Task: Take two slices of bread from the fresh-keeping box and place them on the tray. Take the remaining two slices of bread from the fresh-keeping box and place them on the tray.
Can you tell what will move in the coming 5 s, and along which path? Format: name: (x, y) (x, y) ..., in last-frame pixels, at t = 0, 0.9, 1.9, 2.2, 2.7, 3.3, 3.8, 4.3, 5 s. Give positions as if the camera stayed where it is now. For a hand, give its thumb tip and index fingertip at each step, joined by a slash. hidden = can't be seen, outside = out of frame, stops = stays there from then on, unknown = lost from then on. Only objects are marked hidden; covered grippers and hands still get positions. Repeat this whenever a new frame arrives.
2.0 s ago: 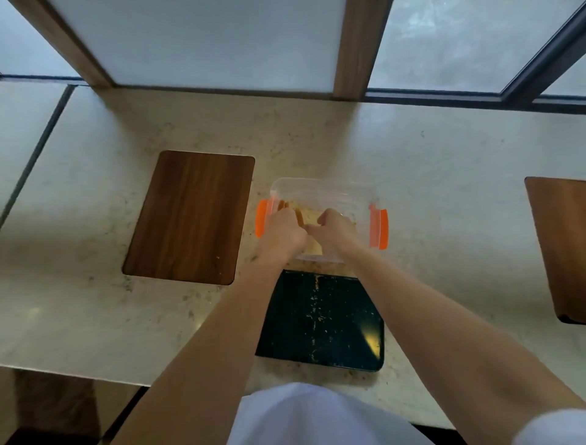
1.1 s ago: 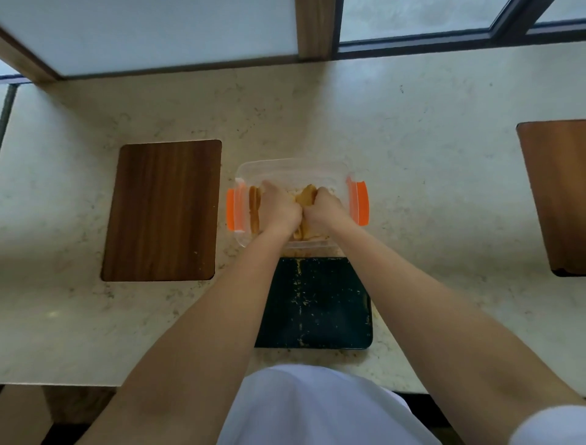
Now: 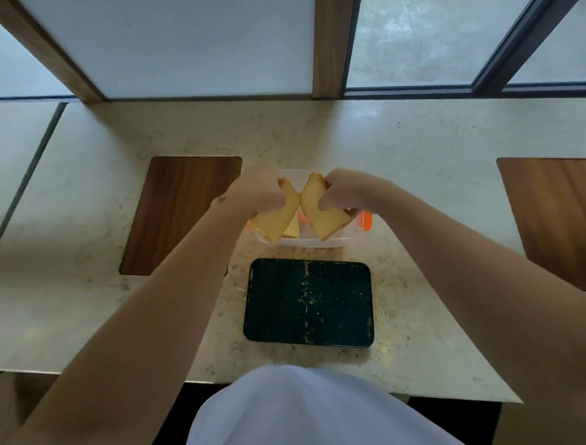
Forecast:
pale bread slice: (321, 209) (289, 298) (277, 290) (271, 279) (273, 277) stops
pale bread slice: (277, 214) (225, 322) (222, 299) (225, 298) (233, 301) (278, 294) (276, 316) stops
left hand: (275, 195)/(271, 198) (222, 318)/(216, 319) (221, 295)/(216, 301) (222, 294)/(218, 299) (232, 295)/(227, 292) (262, 290)/(259, 280) (256, 321)/(252, 313) (250, 317)/(250, 304) (262, 319)/(257, 309)
right hand: (324, 207)/(323, 199) (287, 296)/(289, 285) (283, 311)/(279, 279) (277, 295)/(276, 269) (268, 289)/(275, 266) (294, 306)/(297, 302) (293, 318)/(301, 304) (290, 317)/(297, 295) (290, 319)/(291, 300)

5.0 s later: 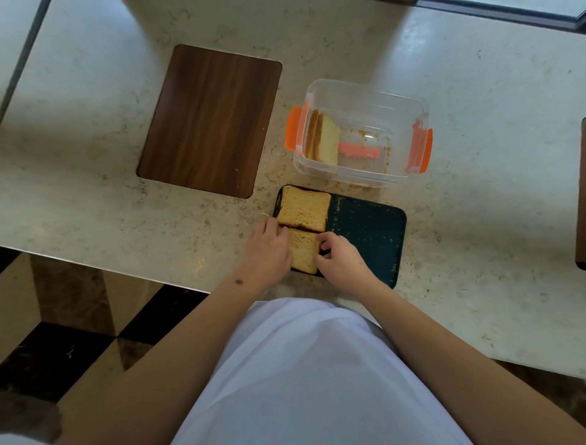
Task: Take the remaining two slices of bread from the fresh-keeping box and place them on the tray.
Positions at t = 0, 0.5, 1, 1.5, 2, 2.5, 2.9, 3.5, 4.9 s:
brown crust-end bread slice: (327, 140) (327, 140) (327, 140) (340, 148) (360, 145) (352, 144) (348, 142) (355, 125) (370, 234)
pale bread slice: (313, 135) (313, 135) (324, 138) (334, 140) (344, 143) (338, 142) (331, 143) (339, 122) (309, 223)
left hand: (287, 247)/(282, 236) (326, 141)/(324, 145) (325, 109)/(331, 113) (335, 123)/(337, 132) (355, 137)/(342, 142) (347, 143)/(341, 143) (336, 147)/(332, 144) (341, 117)/(341, 117) (304, 225)/(300, 200)
right hand: (314, 252)/(317, 234) (343, 161)/(342, 176) (331, 141)/(336, 142) (341, 120)/(340, 145) (360, 134)/(358, 140) (352, 136)/(347, 142) (343, 130)/(342, 138) (351, 118)/(355, 116) (379, 221)/(371, 208)

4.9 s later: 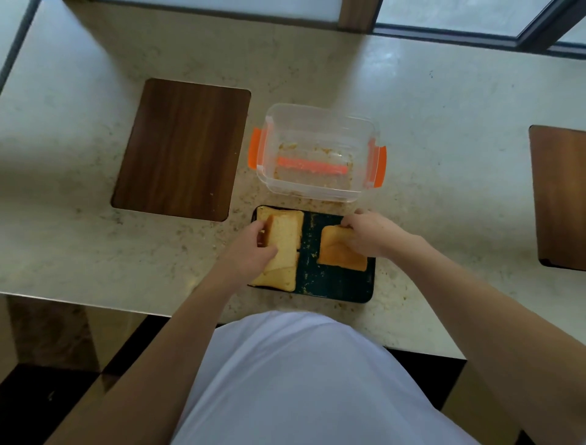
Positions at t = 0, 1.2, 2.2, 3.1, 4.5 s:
brown crust-end bread slice: (343, 248) (350, 237) stops
pale bread slice: (281, 242) (311, 252) (350, 270) (347, 279) (347, 277)
left hand: (275, 244)/(271, 220) (299, 251)/(306, 234) (329, 278)/(323, 249) (335, 273)/(334, 264) (261, 230)/(260, 215)
right hand: (350, 234)/(343, 222) (357, 256)/(340, 230) (365, 261)/(367, 258) (362, 282)/(364, 280) (295, 242)/(304, 230)

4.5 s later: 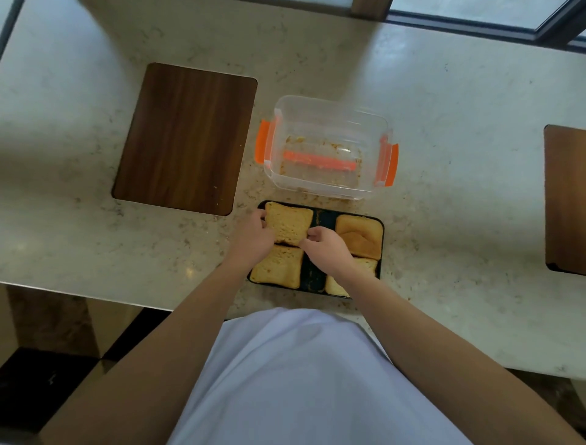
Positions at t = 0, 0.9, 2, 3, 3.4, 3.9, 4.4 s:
brown crust-end bread slice: (359, 236) (359, 236) (359, 236) (359, 236) (357, 236) (343, 234) (345, 234)
left hand: (266, 226)/(265, 210) (256, 257)/(259, 244) (275, 239)/(273, 221) (341, 237)/(336, 223) (347, 235)/(340, 223) (327, 239)/(323, 229) (340, 274)/(336, 262)
right hand: (301, 240)/(309, 227) (297, 271)/(300, 275) (301, 246)/(312, 232) (374, 245)/(384, 232) (370, 244)/(382, 231) (365, 249)/(374, 234) (375, 272)/(381, 261)

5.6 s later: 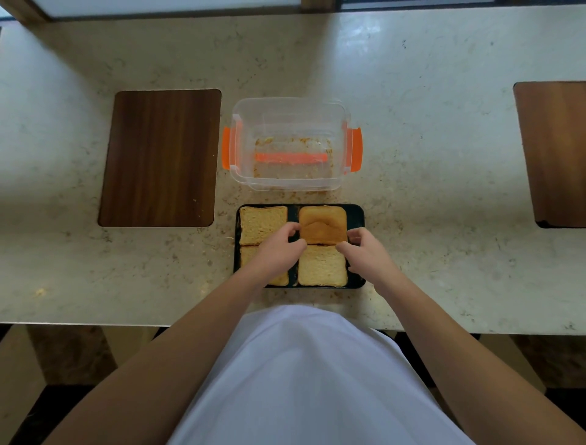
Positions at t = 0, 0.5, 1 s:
brown crust-end bread slice: (323, 225) (323, 226) (338, 225)
pale bread slice: (322, 266) (325, 267) (339, 266)
left hand: (304, 240)/(301, 222) (309, 241)/(307, 225) (327, 241)/(324, 225)
right hand: (339, 243)/(347, 231) (337, 241)/(343, 231) (354, 240)/(357, 234)

